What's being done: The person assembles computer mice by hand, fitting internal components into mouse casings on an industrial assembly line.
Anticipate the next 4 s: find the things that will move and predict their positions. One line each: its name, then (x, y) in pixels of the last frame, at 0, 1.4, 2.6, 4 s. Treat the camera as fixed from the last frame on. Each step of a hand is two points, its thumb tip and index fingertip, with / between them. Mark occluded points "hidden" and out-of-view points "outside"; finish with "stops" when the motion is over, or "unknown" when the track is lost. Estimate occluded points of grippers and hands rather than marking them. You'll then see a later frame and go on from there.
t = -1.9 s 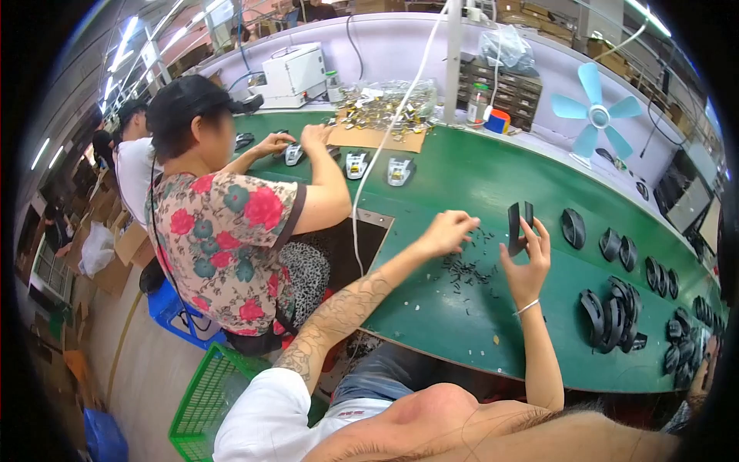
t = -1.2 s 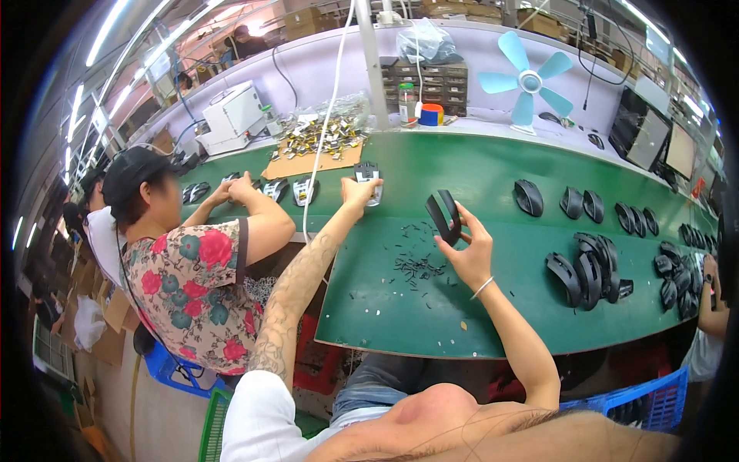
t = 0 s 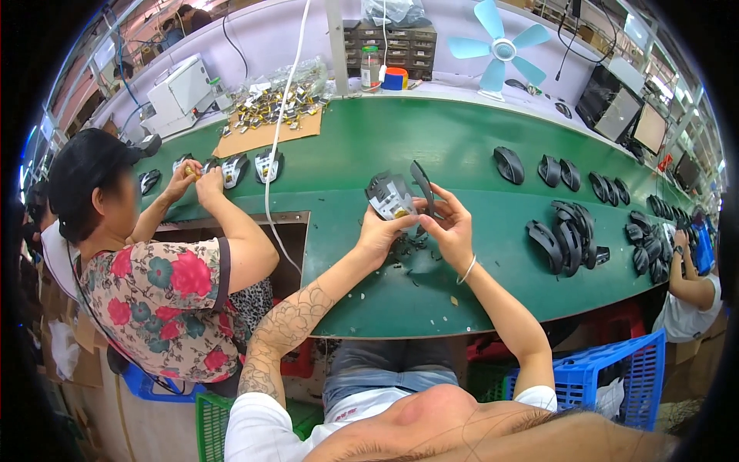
black mouse top shell: hidden (371, 224) (382, 216) (459, 227)
mouse base with white insert: (390, 196) (396, 212) (401, 205) hidden
left hand: (414, 218)/(410, 197) (411, 204)/(399, 193) (420, 202)/(396, 178) (387, 193)/(397, 187)

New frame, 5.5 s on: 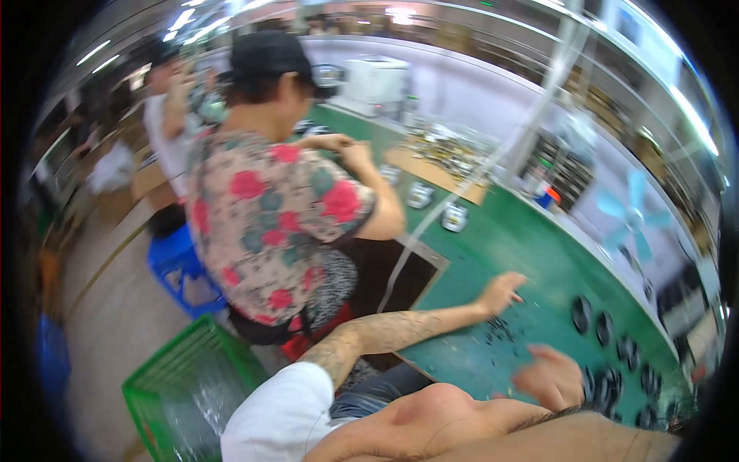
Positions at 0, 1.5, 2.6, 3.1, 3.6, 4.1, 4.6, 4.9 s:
left hand: (521, 278)/(526, 278) (518, 272)/(521, 278) (520, 271)/(522, 278) (520, 274)/(525, 279) (523, 275)/(523, 281) (527, 277)/(526, 281) (530, 283)/(529, 284) (534, 291)/(532, 292)
right hand: (498, 394)/(520, 390) (517, 443)/(513, 402) (507, 445)/(505, 426) (560, 368)/(580, 337) (576, 375)/(589, 358) (584, 338)/(596, 308) (530, 296)/(546, 270) (531, 305)/(549, 282)

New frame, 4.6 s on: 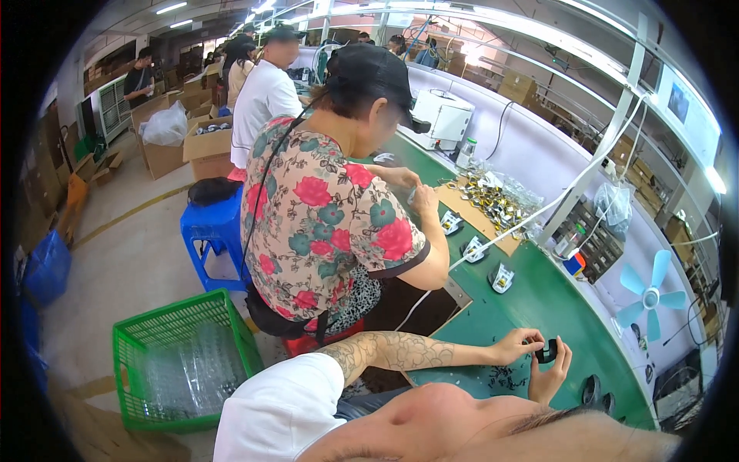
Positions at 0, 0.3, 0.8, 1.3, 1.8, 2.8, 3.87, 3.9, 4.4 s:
black mouse top shell: (546, 351) (544, 362) (533, 352) (530, 365) (529, 363) (532, 359) (550, 352) stops
left hand: (542, 347)/(540, 347) (543, 354)/(541, 355) (534, 337)/(531, 341) (526, 349)/(525, 352) (518, 324)/(523, 344) (515, 351)/(521, 345) (517, 349)/(526, 346) (517, 349)/(526, 346) (514, 356)/(523, 354)
right hand: (538, 358)/(559, 338) (537, 366)/(559, 350) (524, 365)/(538, 344) (518, 379)/(530, 365) (519, 376)/(532, 357) (523, 374)/(538, 353) (537, 362)/(559, 343) (538, 362)/(559, 343) (535, 368)/(558, 347)

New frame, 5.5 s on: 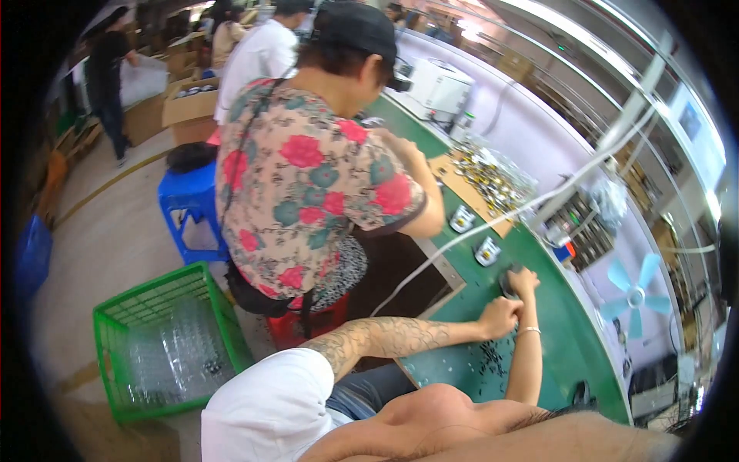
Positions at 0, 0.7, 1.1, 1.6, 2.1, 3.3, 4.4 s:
black mouse top shell: (510, 281) (510, 276) (516, 278) (534, 316) (527, 323) (561, 358) (573, 368)
mouse base with white insert: (508, 286) (508, 279) (515, 281) (538, 317) (531, 326) hidden hidden
left hand: (516, 313)/(518, 314) (515, 305)/(516, 306) (515, 301)/(517, 299) (534, 326)/(532, 317) (528, 338)/(526, 325) (526, 312)/(524, 323) (531, 335)/(528, 333)
right hand: (507, 273)/(520, 273) (514, 271)/(525, 269) (508, 281)/(530, 273) (526, 339)/(555, 310) (540, 344)/(537, 334) (551, 368)/(560, 370) (552, 395)/(579, 373)

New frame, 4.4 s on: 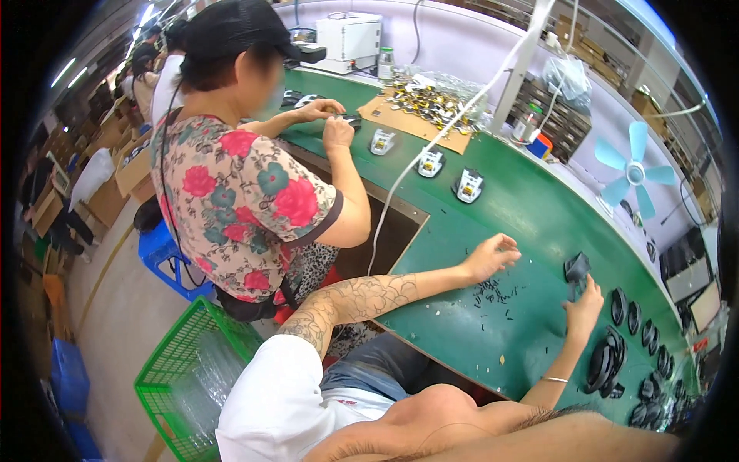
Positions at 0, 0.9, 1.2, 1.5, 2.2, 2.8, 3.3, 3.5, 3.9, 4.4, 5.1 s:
black mouse top shell: (576, 291) (522, 257) (520, 259) (544, 246) (519, 228) (498, 214) (506, 237) (506, 240) (498, 246) (523, 243) (571, 262)
mouse base with white insert: (468, 185) (468, 185) (468, 185) (468, 185) (477, 203) (486, 221) (487, 243) (486, 243) (482, 250) hidden hidden
left hand: (516, 252)/(515, 249) (508, 246)/(511, 254) (497, 231)/(509, 248) (485, 225)/(496, 246) (487, 234)/(488, 249) (484, 212)/(485, 210) (500, 233)/(498, 224) (506, 250)/(501, 226) (486, 216)/(494, 221) (484, 216)/(499, 228) (495, 232)/(507, 237)
right hand: (567, 307)/(590, 276) (514, 270)/(522, 249) (511, 275)/(518, 261) (524, 262)/(547, 236) (461, 186)/(482, 183) (488, 237)/(519, 208) (518, 257)/(508, 247) (519, 259)/(511, 248) (511, 260)/(507, 251) (541, 257)/(532, 252) (594, 305)/(597, 303)

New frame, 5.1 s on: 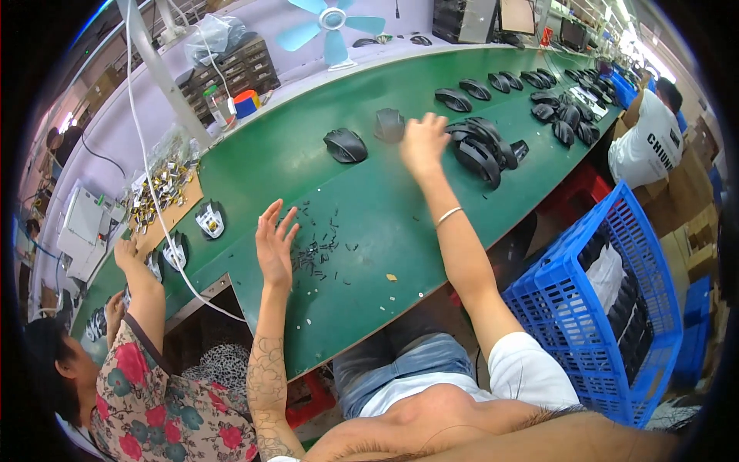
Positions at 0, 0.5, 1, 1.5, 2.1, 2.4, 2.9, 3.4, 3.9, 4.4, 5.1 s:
black mouse top shell: hidden hidden hidden (458, 133) (300, 208) (300, 199) (296, 204) (294, 204) (294, 200) (300, 210) (299, 209)
left hand: (258, 218)/(279, 202) (279, 212)/(294, 199) (282, 208)/(296, 200) (282, 211)/(294, 205) (293, 213)/(297, 206) (289, 209)/(294, 203) (280, 208)/(291, 206) (277, 208)/(290, 211) (260, 208)/(282, 204) (277, 210)/(282, 206) (274, 209)/(290, 202)
right hand: (412, 134)/(414, 129) (458, 141)/(460, 137) (469, 142)/(469, 132) (461, 154)/(472, 122) (308, 225)/(283, 192) (307, 212)/(294, 178) (304, 215)/(288, 186) (309, 213)/(293, 196) (308, 209)/(293, 193) unknown

